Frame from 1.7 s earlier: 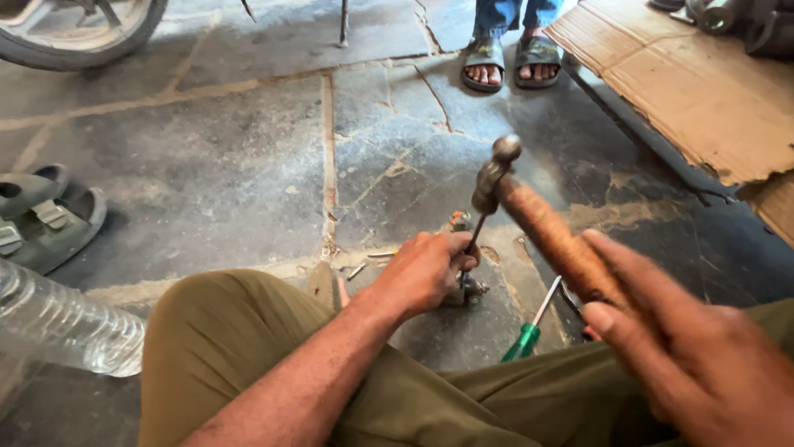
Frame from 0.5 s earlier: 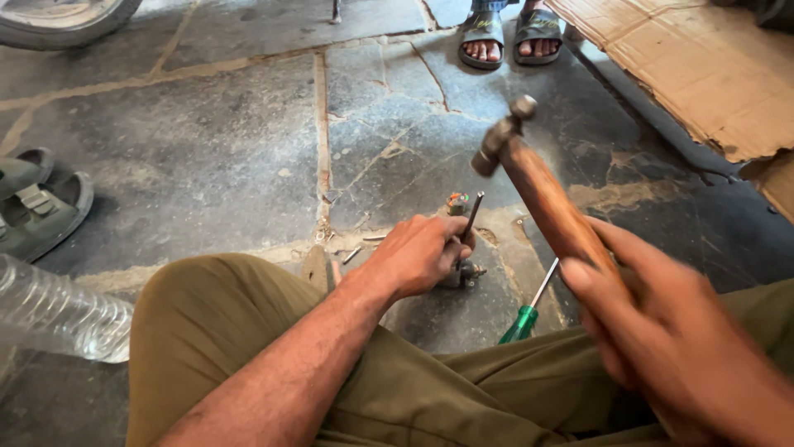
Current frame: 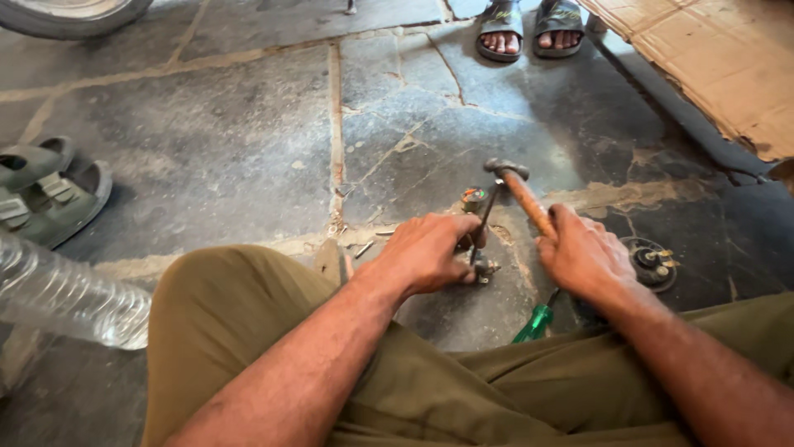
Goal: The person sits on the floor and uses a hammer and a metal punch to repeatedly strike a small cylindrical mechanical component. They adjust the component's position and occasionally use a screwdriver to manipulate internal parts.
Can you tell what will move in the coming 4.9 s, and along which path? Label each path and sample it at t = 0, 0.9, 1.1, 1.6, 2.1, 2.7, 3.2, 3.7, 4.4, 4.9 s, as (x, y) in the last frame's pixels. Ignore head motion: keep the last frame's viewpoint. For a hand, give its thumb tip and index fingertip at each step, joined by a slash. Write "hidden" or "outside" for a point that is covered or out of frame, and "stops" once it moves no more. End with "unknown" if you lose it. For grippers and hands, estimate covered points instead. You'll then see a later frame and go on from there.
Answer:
ball-peen hammer with wooden handle: (531, 209) (523, 214) (523, 214) (523, 214) (523, 214) (543, 199) (663, 148) (578, 233) (586, 214) (589, 204)
thin metal punch: (483, 223) (454, 286) (515, 221) (495, 233) (480, 229) (474, 223) stops
left hand: (469, 274)/(474, 243) (467, 255)/(468, 240) (457, 277)/(473, 242) (460, 270)/(475, 243) (490, 243)/(470, 249) (488, 238)/(481, 239) (484, 241)/(480, 241) stops
right hand: (537, 244)/(552, 219) (473, 284)/(456, 272) (519, 202)/(512, 201) (499, 219)/(495, 215) (519, 232)/(520, 201) (541, 222)/(552, 217) (671, 254)/(698, 172) (636, 338)/(646, 255) (626, 316)/(634, 245) (645, 319)/(666, 243)

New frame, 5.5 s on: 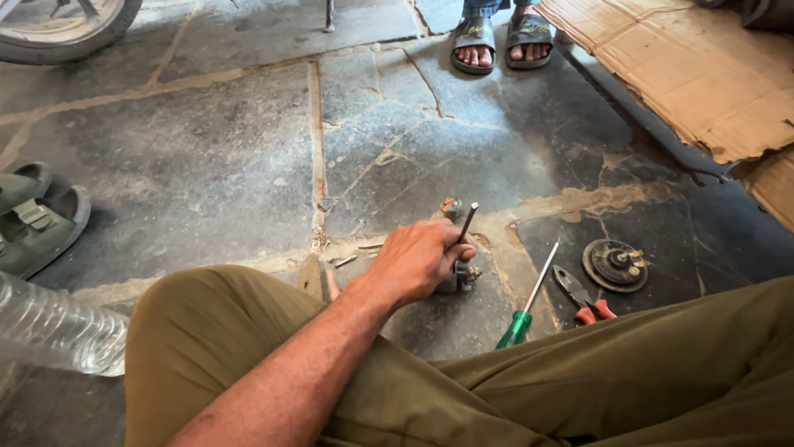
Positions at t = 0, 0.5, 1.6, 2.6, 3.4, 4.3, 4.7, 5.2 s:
ball-peen hammer with wooden handle: (572, 204) (583, 198) (585, 150) (475, 222) stops
thin metal punch: (463, 232) (460, 228) (452, 233) (493, 254) (502, 266) (513, 230) (498, 254) (514, 237)
small cylindrical metal component: (452, 278) (452, 278) (452, 278) (443, 278) (449, 250) (448, 235) (445, 267) (452, 276)
left hand: (470, 250)/(462, 251) (465, 247)/(461, 246) (458, 257)/(451, 247) (444, 312)/(426, 253) (442, 276)/(443, 241) (437, 261)/(443, 223) (447, 303)/(448, 263) (450, 295)/(453, 251)
right hand: (633, 314)/(644, 248) (641, 314)/(654, 240) (615, 238)/(635, 172) (462, 253)/(477, 267) (470, 243)/(473, 251) (510, 205)/(489, 219) (485, 228)/(478, 251) (487, 229)/(486, 241)

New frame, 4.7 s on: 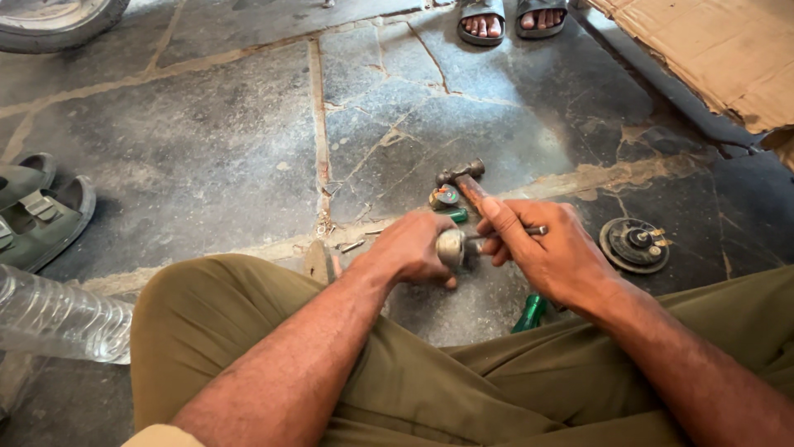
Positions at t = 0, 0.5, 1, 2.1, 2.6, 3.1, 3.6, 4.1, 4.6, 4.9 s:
ball-peen hammer with wooden handle: (478, 200) (478, 200) (478, 200) (478, 200) (502, 213) (564, 136) (540, 199) (535, 208) (582, 104) (563, 147)
thin metal punch: (502, 233) (519, 216) (493, 218) (459, 210) (465, 210) (466, 208) (461, 205) (462, 211) stops
left hand: (451, 285)/(452, 245) (455, 277)/(457, 232) (458, 266)/(455, 227) (462, 226)/(457, 223) (467, 228)/(466, 222) (467, 225)/(466, 223) (459, 225)/(459, 221) stops
right hand: (489, 207)/(482, 232) (491, 208)/(491, 221) (495, 206)/(487, 220) (508, 218)/(505, 176) (507, 233)/(522, 213) (566, 157)/(554, 177) (594, 274)/(607, 199) (593, 282)/(600, 212) (592, 277)/(600, 203) (596, 221)/(612, 168)

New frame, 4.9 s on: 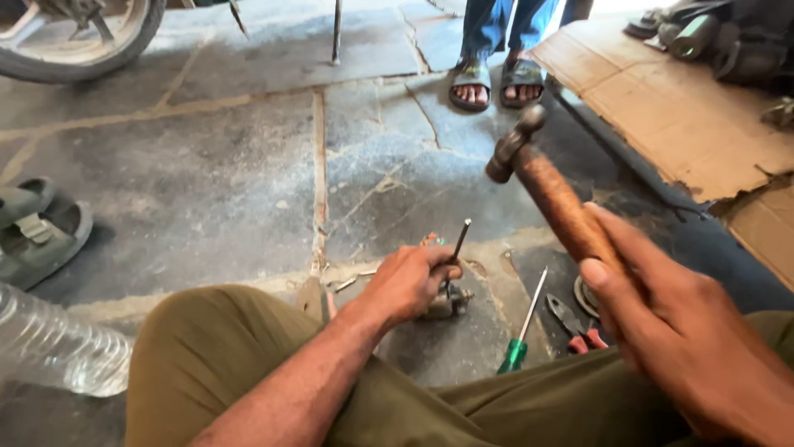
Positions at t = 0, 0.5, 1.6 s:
ball-peen hammer with wooden handle: (561, 209) (526, 234) (537, 232)
right hand: (586, 268)/(599, 219) (527, 255)/(539, 233) (521, 274)/(539, 248)

